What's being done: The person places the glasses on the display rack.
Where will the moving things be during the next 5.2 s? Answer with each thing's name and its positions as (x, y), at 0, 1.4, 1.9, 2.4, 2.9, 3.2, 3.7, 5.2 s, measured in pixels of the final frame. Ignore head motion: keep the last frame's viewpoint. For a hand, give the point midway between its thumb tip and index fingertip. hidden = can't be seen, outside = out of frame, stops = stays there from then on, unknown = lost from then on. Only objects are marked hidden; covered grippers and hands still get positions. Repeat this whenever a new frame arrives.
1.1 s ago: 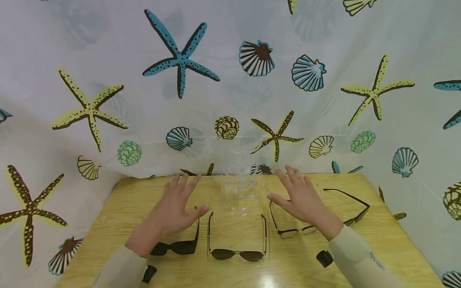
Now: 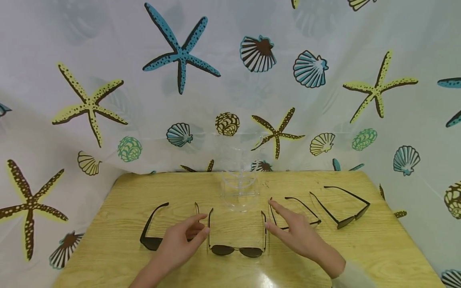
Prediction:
thin metal-frame aviator sunglasses: (237, 249) (237, 249) (239, 249) (241, 238) (243, 226) (243, 220) (243, 211) (243, 194)
left hand: (201, 213) (204, 229) (205, 232) (207, 223) (209, 212) (209, 206) (209, 199) (210, 185)
right hand: (251, 204) (246, 229) (247, 228) (249, 217) (250, 207) (250, 203) (250, 195) (249, 182)

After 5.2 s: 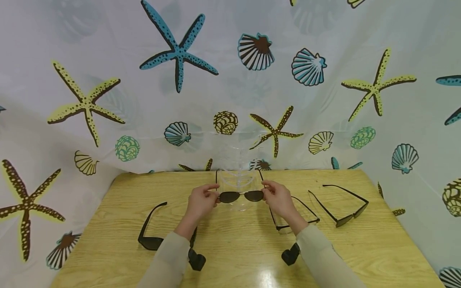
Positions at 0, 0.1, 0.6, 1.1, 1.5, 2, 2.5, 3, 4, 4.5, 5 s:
left hand: (209, 185) (208, 184) (208, 182) (208, 180) (208, 181) (209, 179) (209, 179) (209, 179) (164, 192) (142, 207) (140, 215)
right hand: (248, 181) (247, 181) (247, 179) (246, 179) (245, 179) (245, 178) (245, 178) (245, 178) (217, 195) (194, 211) (186, 220)

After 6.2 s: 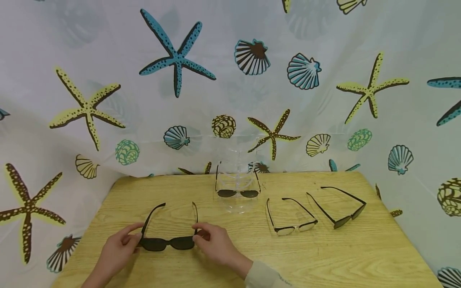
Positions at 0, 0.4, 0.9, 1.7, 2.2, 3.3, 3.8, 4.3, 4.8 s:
thick black-frame sunglasses: (168, 242) (177, 236) (193, 228) (213, 220) (228, 213) (238, 196) (238, 193) (239, 191) (239, 188)
left hand: (140, 219) (150, 215) (164, 205) (182, 196) (195, 194) (206, 183) (206, 179) (206, 177) (206, 175)
right hand: (184, 223) (193, 215) (208, 210) (226, 204) (239, 197) (245, 182) (245, 179) stops

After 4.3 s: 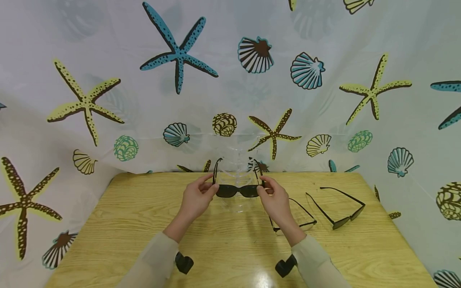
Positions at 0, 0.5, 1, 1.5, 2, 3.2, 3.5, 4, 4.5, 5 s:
thick black-frame sunglasses: (238, 190) (238, 187) (239, 186) (239, 185) (238, 181) stops
left hand: (206, 175) (206, 173) (206, 172) (206, 171) (207, 168) (207, 166) (207, 166) (204, 168) (222, 191) (248, 208)
right hand: (244, 177) (244, 175) (244, 173) (243, 173) (244, 170) (243, 168) (243, 168) (249, 169) (270, 181) (292, 194)

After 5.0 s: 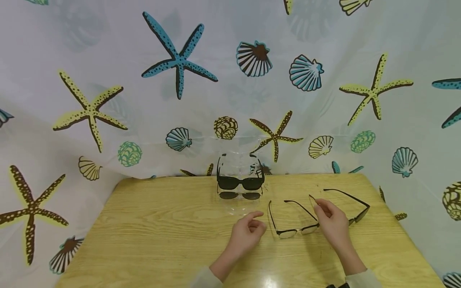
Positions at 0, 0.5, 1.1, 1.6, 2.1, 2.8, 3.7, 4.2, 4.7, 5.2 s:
clear-lens eyeglasses: (299, 230) (299, 230) (299, 230) (299, 231) (297, 228) (294, 221) (274, 210) (268, 206) (255, 197) (246, 188)
left hand: (250, 211) (259, 217) (263, 221) (264, 223) (262, 217) (257, 210) (239, 204) (233, 200) (221, 192) (215, 182)
right hand: (294, 196) (297, 205) (294, 212) (294, 212) (294, 211) (292, 202) (275, 193) (269, 189) (259, 182) (251, 177)

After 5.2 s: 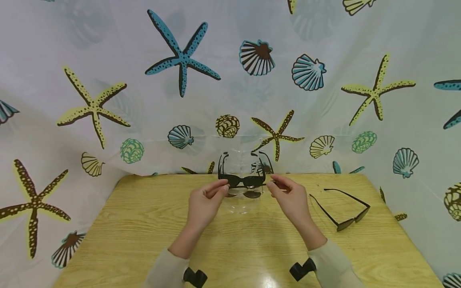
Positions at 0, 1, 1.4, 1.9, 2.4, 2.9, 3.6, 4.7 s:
clear-lens eyeglasses: (247, 186) (243, 175) (243, 172) (242, 169) stops
left hand: (217, 179) (213, 167) (213, 164) (211, 161) stops
right hand: (253, 176) (248, 167) (247, 165) (245, 161) stops

